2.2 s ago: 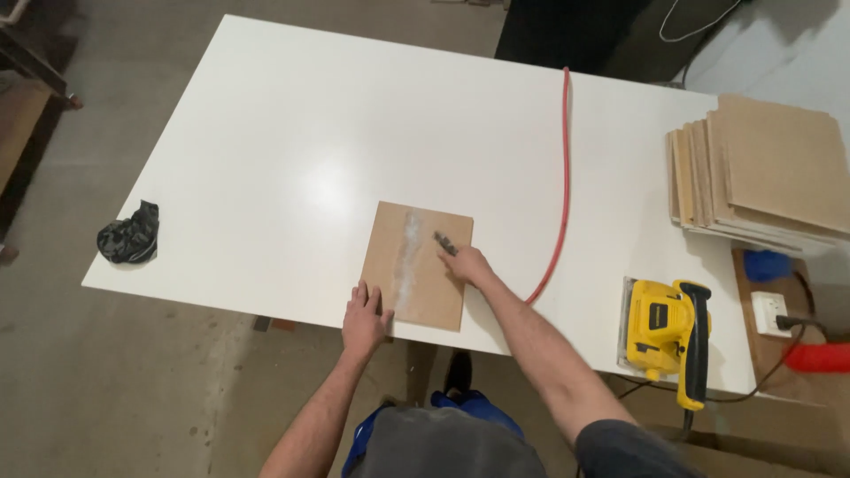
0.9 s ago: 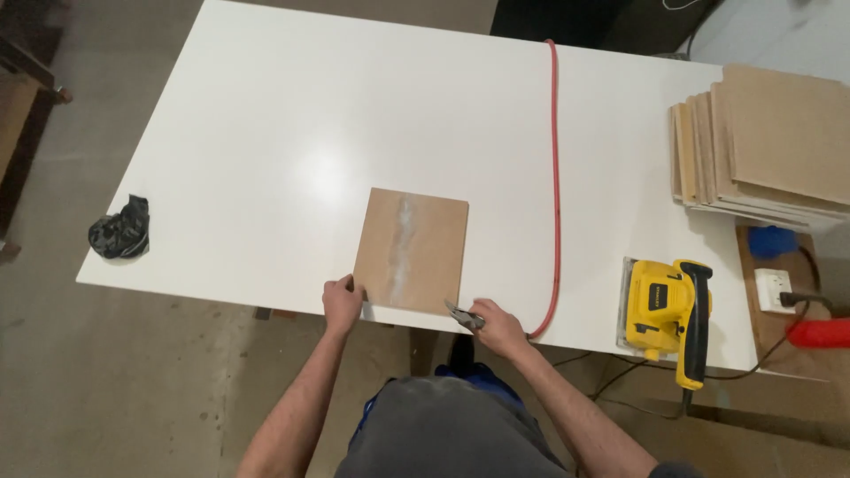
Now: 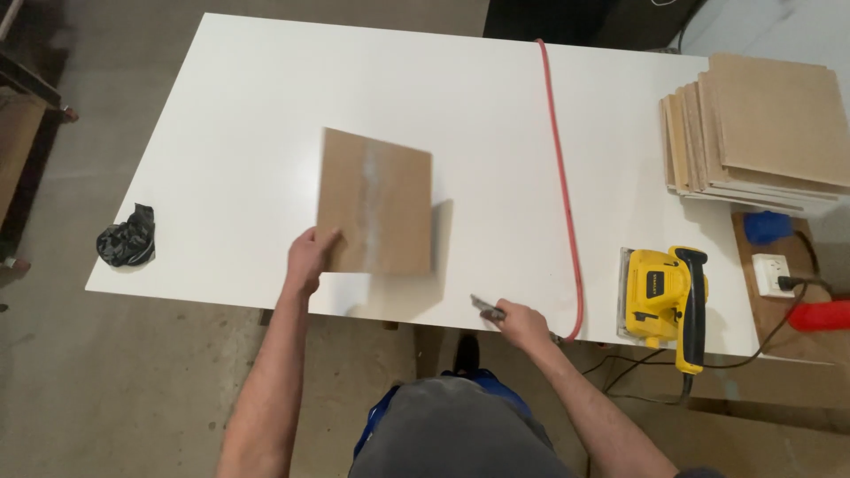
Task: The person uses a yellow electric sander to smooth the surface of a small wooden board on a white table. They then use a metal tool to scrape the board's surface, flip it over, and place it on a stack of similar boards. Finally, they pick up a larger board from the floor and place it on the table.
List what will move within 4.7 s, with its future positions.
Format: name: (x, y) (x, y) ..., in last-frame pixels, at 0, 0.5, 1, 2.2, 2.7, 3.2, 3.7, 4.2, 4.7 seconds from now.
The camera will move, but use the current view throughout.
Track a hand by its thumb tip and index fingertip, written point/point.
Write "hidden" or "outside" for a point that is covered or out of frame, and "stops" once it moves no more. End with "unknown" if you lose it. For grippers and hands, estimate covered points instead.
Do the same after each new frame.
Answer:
small square MDF board with filler streak: (376, 206) (256, 219) (343, 233) (354, 245) (318, 214) (354, 233) (368, 248) (343, 238) (349, 238)
metal air blow gun with red hose: (489, 311) (460, 252) (389, 255) (370, 258) (412, 298) (400, 218) (385, 198) (416, 271) (489, 291)
left hand: (339, 230)/(332, 233) (271, 276)/(253, 270) (337, 281)/(330, 279) (345, 292)/(342, 289) (317, 261)/(313, 264) (340, 279)/(340, 277) (352, 295)/(352, 291) (328, 281)/(328, 280) (318, 280)/(315, 276)
right hand: (486, 318)/(494, 319) (448, 255)/(461, 267) (378, 254)/(397, 268) (363, 258)/(383, 270) (400, 301)/(416, 305) (394, 217)/(404, 237) (378, 195)/(390, 218) (407, 272)/(419, 281) (484, 303)/(499, 269)

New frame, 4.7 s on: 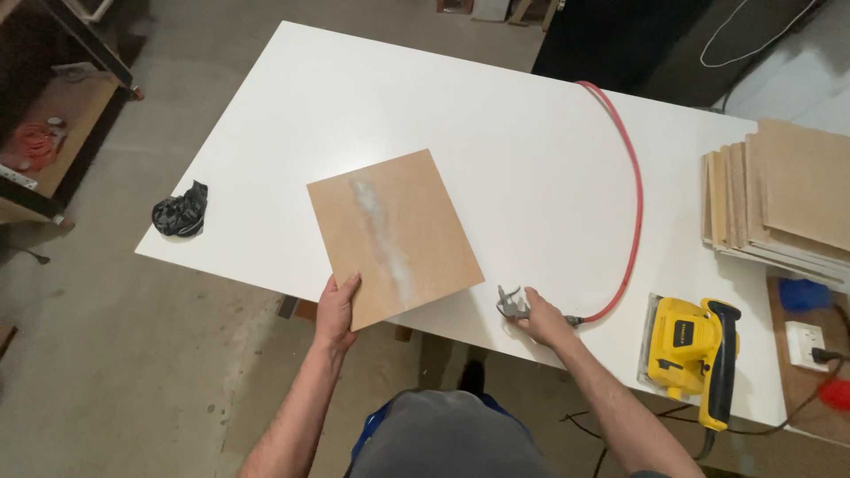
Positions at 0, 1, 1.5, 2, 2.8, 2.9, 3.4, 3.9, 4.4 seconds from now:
small square MDF board with filler streak: (393, 236) (436, 278) (397, 260) (408, 263) (421, 302) (421, 302) (416, 303) (412, 302) (399, 255)
metal air blow gun with red hose: (518, 308) (550, 342) stops
left hand: (358, 272)/(355, 268) (394, 309)/(390, 302) (363, 289)/(362, 284) (367, 307)/(360, 298) (372, 257)/(387, 252) (376, 255)/(390, 248) (377, 254)/(380, 254) (364, 256)/(368, 255) (320, 259)/(327, 283)
right hand: (508, 321)/(526, 290) (400, 259)/(418, 193) (408, 380)/(401, 309) (459, 282)/(458, 266) (454, 307)/(456, 306) (454, 308)/(457, 306) (453, 313)/(456, 313) (450, 311)/(456, 313) (496, 239)/(489, 235)

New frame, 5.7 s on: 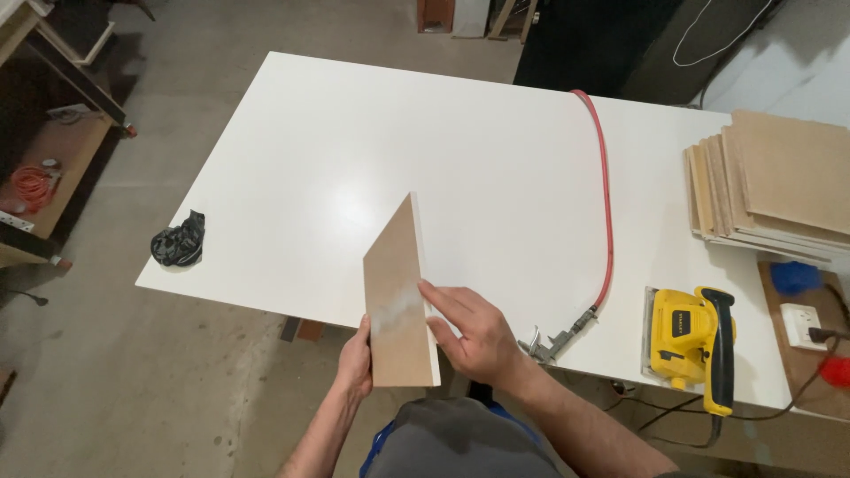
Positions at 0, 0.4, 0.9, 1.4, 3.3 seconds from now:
small square MDF board with filler streak: (398, 299) (404, 292) (390, 289) (396, 299) (481, 339)
left hand: (366, 314)/(389, 326) (367, 315)/(390, 326) (311, 310)/(324, 328) (313, 311)/(325, 332) (556, 451)/outside
right hand: (430, 322)/(422, 286) (435, 309)/(431, 263) (463, 245)/(465, 239) (446, 347)/(451, 334) outside/(537, 384)

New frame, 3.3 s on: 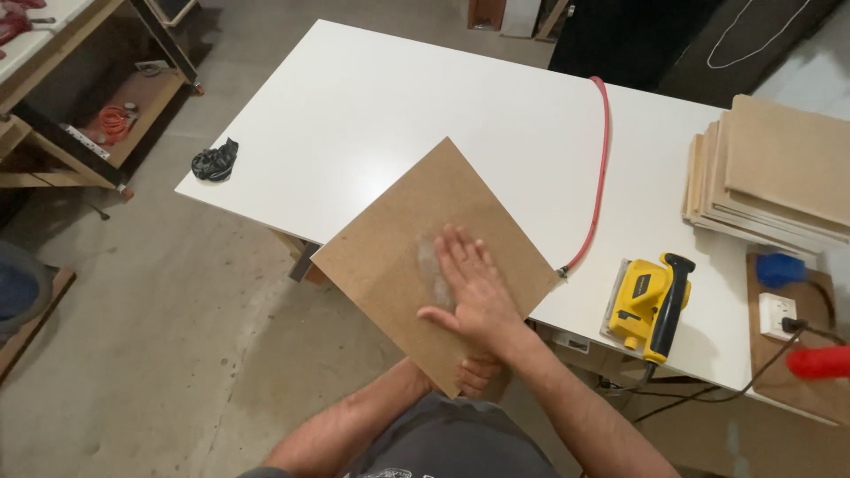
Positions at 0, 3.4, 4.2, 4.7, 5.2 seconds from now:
small square MDF board with filler streak: (436, 263) (764, 162) stops
left hand: (461, 333)/(461, 362) (435, 372)/(421, 382) (579, 435)/(585, 434) (561, 451)/(553, 464) outside
right hand: (413, 321)/(433, 245) (638, 272)/(639, 283) outside outside outside

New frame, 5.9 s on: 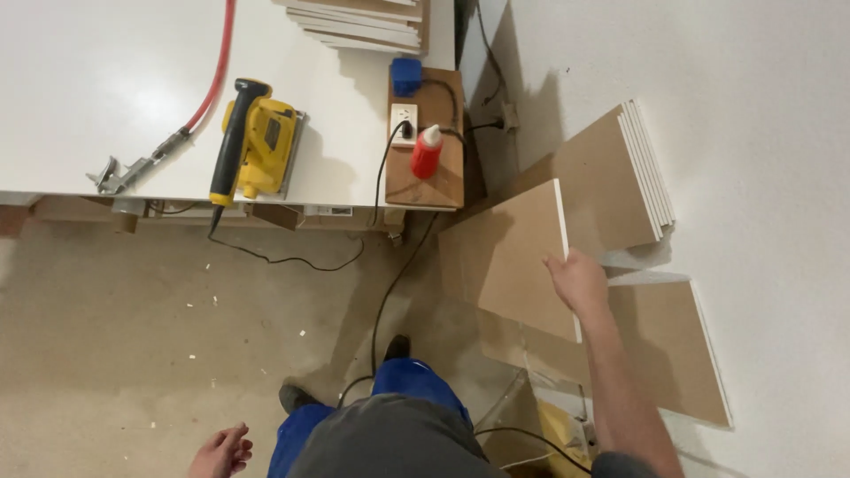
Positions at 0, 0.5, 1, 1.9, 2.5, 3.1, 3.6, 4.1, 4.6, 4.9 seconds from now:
long MDF board with green filler patch: (511, 259) (353, 344) (165, 424) outside outside outside outside outside (1, 105) (6, 99)
left hand: (243, 422)/(247, 435) (203, 456)/(215, 464) outside outside outside outside outside outside outside outside
right hand: (548, 255)/(557, 272) (311, 389)/(326, 392) outside (119, 140)/(117, 115) (63, 94)/(48, 118) unknown

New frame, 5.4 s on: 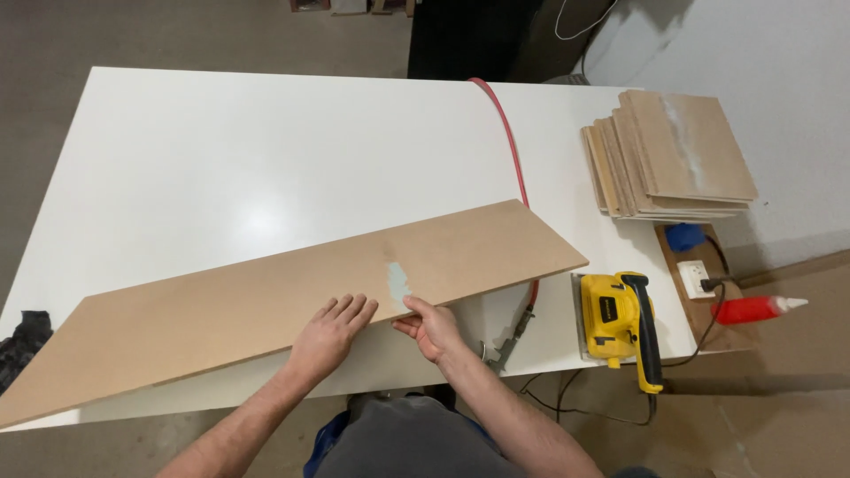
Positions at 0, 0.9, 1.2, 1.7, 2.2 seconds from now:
metal air blow gun with red hose: (506, 347) (572, 353) (572, 353) (566, 358) (566, 358)
long MDF board with green filler patch: (299, 303) (281, 319) (294, 323) (311, 324) (299, 316)
left hand: (362, 326)/(373, 305) (324, 365)/(350, 348) (329, 380)/(351, 358) (343, 376)/(347, 364) (341, 384)/(353, 363)
right hand: (405, 299)/(405, 301) (563, 395)/(546, 380) (539, 381)/(541, 370) (501, 364)/(522, 337) (502, 357)/(521, 338)

